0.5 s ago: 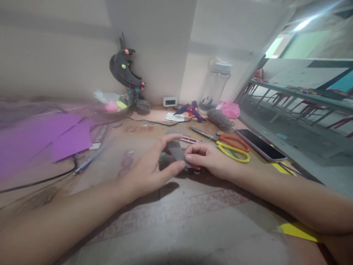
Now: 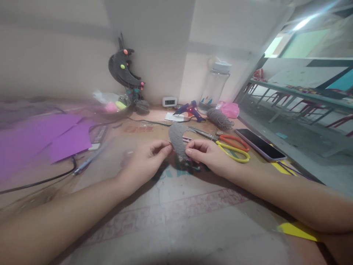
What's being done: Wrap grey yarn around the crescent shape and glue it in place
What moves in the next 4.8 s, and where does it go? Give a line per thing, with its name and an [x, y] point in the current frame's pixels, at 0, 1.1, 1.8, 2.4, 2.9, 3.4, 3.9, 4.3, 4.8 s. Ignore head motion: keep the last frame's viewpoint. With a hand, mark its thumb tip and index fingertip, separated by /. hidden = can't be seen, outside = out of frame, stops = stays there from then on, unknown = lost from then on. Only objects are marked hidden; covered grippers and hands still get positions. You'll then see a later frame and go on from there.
grey yarn-wrapped crescent: [178, 140] [165, 132] [166, 133] [166, 132] [162, 127] [170, 136] [171, 139] [174, 142] [178, 142]
grey yarn skein: [219, 119] [218, 116] [212, 114] stops
left hand: [173, 146]/[176, 152] [166, 137]/[166, 148] [167, 138]/[167, 148] [168, 138]/[167, 148] [165, 134]/[162, 148] [170, 140]/[164, 152] [173, 144]/[165, 152] [176, 147]/[168, 156] [181, 165]/[183, 153]
right hand: [183, 151]/[189, 157] [221, 123]/[220, 113] [218, 130]/[214, 126] [250, 83]/[238, 80] [227, 126]/[213, 120] [179, 159]/[173, 151] [179, 160]/[179, 162] [178, 158]/[178, 162] [180, 154]/[182, 159]

